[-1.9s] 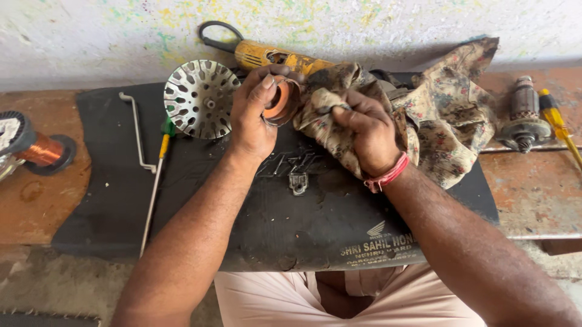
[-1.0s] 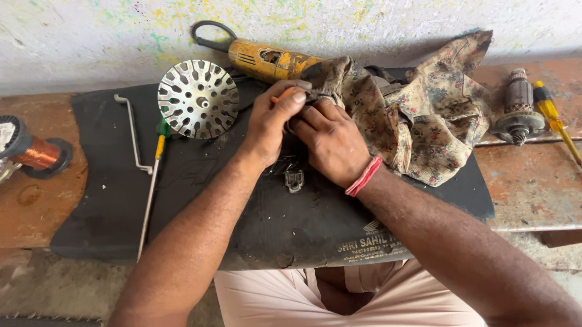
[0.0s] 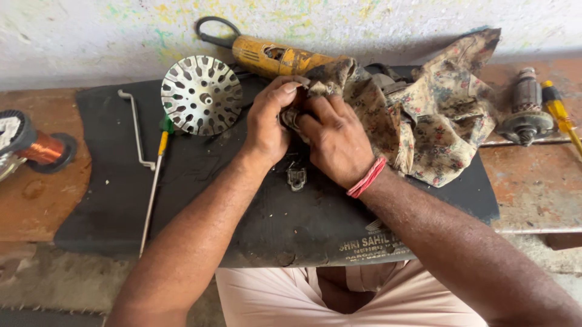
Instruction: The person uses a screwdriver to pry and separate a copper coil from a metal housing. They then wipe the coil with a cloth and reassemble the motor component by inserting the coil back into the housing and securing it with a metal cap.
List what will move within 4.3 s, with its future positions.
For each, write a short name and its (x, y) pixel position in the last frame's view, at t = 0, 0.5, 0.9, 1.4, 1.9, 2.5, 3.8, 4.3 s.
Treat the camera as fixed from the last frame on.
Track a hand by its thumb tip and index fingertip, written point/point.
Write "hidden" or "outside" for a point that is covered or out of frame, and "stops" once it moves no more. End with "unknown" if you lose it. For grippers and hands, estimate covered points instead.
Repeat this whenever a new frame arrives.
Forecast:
round orange cup-shaped housing: (293, 94) (298, 101) (295, 100) (292, 98) (282, 97) (302, 106) (303, 126) (310, 126)
dirty floral cloth: (414, 116) (410, 119) (411, 118) (409, 116) (412, 118) (411, 117) (454, 83) (454, 83)
small yellow screwdriver: (564, 119) (564, 119) (564, 119) (564, 119) (564, 119) (564, 119) outside (385, 141)
left hand: (286, 91)/(302, 85) (302, 98)/(313, 95) (297, 93)/(306, 93) (297, 96)/(308, 90) (276, 95)/(294, 74) (305, 92)/(304, 89) (300, 95)/(315, 105) (313, 99)/(314, 103)
right hand: (316, 140)/(303, 127) (306, 143)/(303, 135) (308, 144)/(296, 129) (302, 141)/(301, 136) (348, 98)/(356, 100) (301, 141)/(290, 116) (571, 140)/(573, 146) (436, 134)/(407, 120)

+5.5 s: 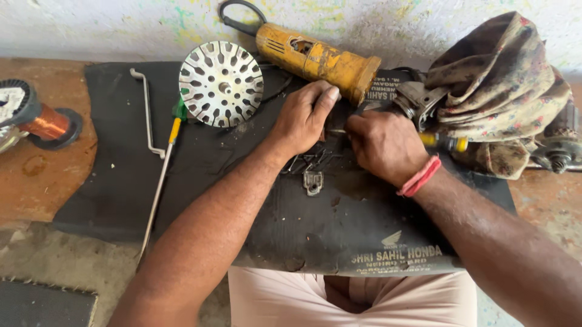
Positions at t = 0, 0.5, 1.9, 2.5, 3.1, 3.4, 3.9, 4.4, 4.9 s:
round orange cup-shaped housing: (323, 125) (324, 127) (321, 112) (325, 112) (321, 128) stops
small yellow screwdriver: (420, 139) (422, 135) (414, 150) (421, 145) (418, 149) (429, 143) (418, 144) (415, 149) (416, 149)
left hand: (335, 89)/(334, 95) (342, 99)/(337, 99) (333, 112)/(335, 104) (337, 110)/(342, 103) (341, 107)/(345, 103) (346, 100)/(344, 96) (342, 92)/(342, 95) stops
right hand: (355, 136)/(353, 132) (359, 138)/(357, 130) (354, 151)/(345, 137) (357, 147)/(352, 138) (358, 146)/(352, 136) (364, 125)/(365, 122) (355, 134)/(356, 130) (355, 143)/(351, 133) (355, 137)/(350, 130)

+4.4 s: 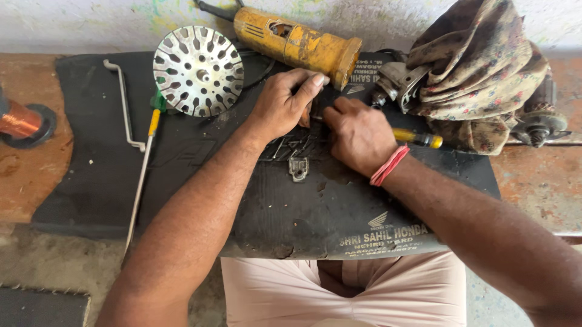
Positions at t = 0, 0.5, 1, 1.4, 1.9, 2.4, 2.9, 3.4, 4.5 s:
round orange cup-shaped housing: (306, 114) (305, 114) (304, 117) (302, 118) (306, 119) (307, 117) (305, 116) (315, 102) (307, 105)
small yellow screwdriver: (393, 133) (393, 133) (397, 133) (395, 132) (402, 131) (394, 136) (397, 130) (401, 123) (392, 127)
left hand: (322, 80)/(325, 84) (318, 81)/(323, 87) (323, 85)/(328, 84) (321, 85)/(325, 88) (326, 88)/(328, 86) (323, 86)/(326, 93) (321, 86)/(322, 88) (325, 92)/(320, 86) (318, 95)/(324, 84)
right hand: (338, 131)/(334, 121) (338, 125)/(333, 119) (340, 124)/(338, 118) (339, 131)/(335, 122) (341, 119)/(343, 115) (335, 133)/(335, 127) (340, 126)/(340, 120) (345, 113)/(342, 106) (338, 128)/(329, 115)

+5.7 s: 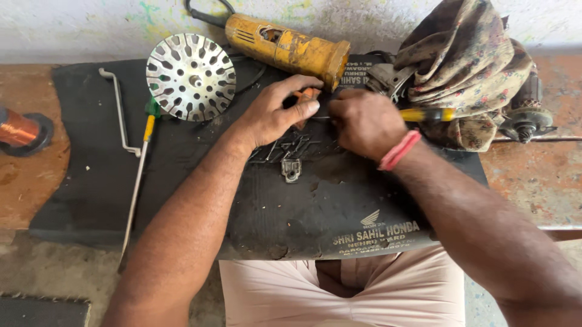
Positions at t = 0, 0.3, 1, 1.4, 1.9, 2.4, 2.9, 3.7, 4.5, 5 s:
round orange cup-shaped housing: (306, 104) (300, 102) (291, 91) (296, 93) (292, 91) (294, 100) (305, 108) (304, 119) (309, 116) (308, 116)
small yellow screwdriver: (400, 115) (410, 113) (419, 125) (381, 113) (337, 99) (400, 121) (392, 127) (399, 127) (389, 128) (389, 128)
left hand: (318, 106)/(321, 81) (320, 120)/(303, 57) (271, 62)/(300, 56) (294, 89)/(309, 61) (294, 79)/(307, 67) (303, 73)/(303, 84) (317, 77)/(308, 99) (324, 87)/(314, 90) (324, 91)/(322, 84) (324, 96)/(322, 88)
right hand: (342, 122)/(334, 113) (350, 117)/(350, 111) (343, 106)/(341, 98) (355, 106)/(332, 81) (347, 110)/(342, 98) (333, 111)/(327, 104) (331, 118)/(329, 114) (335, 114)/(337, 110) (335, 133)/(319, 119) (333, 129)/(323, 114)

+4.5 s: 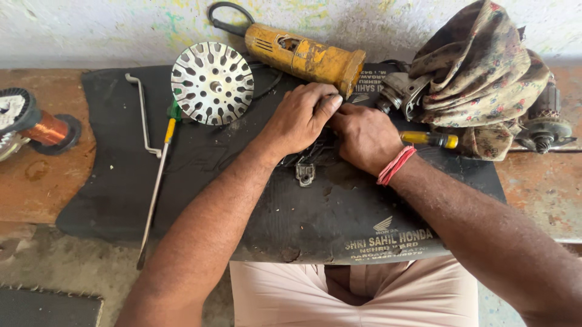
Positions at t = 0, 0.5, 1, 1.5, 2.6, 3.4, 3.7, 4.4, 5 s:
round orange cup-shaped housing: (323, 123) (323, 122) (334, 108) (333, 106) (318, 116) (316, 104) (311, 93) (335, 110) (324, 91)
small yellow screwdriver: (402, 136) (401, 136) (406, 135) (403, 144) (379, 159) stops
metal motor armature with gear: (545, 120) (545, 120) (545, 120) (545, 120) (545, 120) (564, 121) outside (348, 123) (330, 109)
left hand: (339, 99)/(336, 92) (338, 103)/(336, 96) (336, 113)/(345, 89) (333, 111)/(341, 92) (319, 146)/(336, 89) (306, 117)/(323, 75) (286, 82)/(313, 69) (312, 88)/(341, 76) (294, 75)/(336, 69)
right hand: (347, 139)/(333, 125) (346, 135)/(337, 120) (345, 126)/(344, 118) (350, 142)/(339, 123) (407, 77)/(404, 84) (571, 123)/(574, 134) (581, 135)/outside (359, 156)/(358, 113) (345, 130)/(356, 75)

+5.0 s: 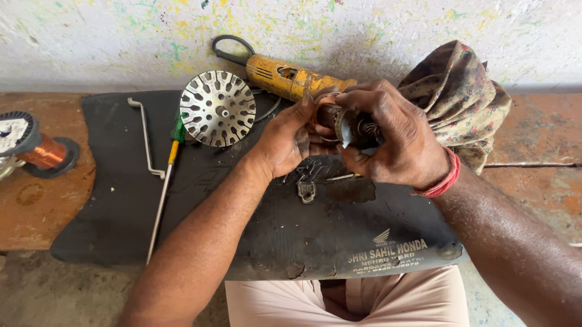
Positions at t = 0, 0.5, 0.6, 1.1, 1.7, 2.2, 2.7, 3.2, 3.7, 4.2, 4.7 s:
round orange cup-shaped housing: (326, 111) (324, 111) (327, 107) (329, 112) (334, 65) (342, 69) (338, 70) (345, 82) (347, 87) (347, 90) (347, 93)
metal motor armature with gear: (344, 123) (350, 106) (353, 100) (342, 87) (336, 53) (342, 63) (339, 64) (357, 74) (358, 80) (361, 81) (357, 84)
left hand: (301, 96)/(334, 92) (342, 143)/(332, 86) (341, 144)/(321, 91) (352, 142)/(323, 92) (358, 90)/(327, 46) (370, 99)/(328, 40) (365, 99)/(328, 42) (373, 111)/(347, 50) (371, 119)/(350, 57) (368, 121)/(354, 62) (368, 128)/(359, 68)
right hand: (349, 143)/(363, 95) (357, 121)/(380, 77) (353, 117)/(378, 66) (331, 111)/(360, 13) (388, 76)/(367, 39) (337, 125)/(335, 81) (338, 120)/(340, 70) (366, 111)/(364, 55) (353, 95)/(362, 72) (354, 90)/(365, 72) (354, 94)/(363, 78)

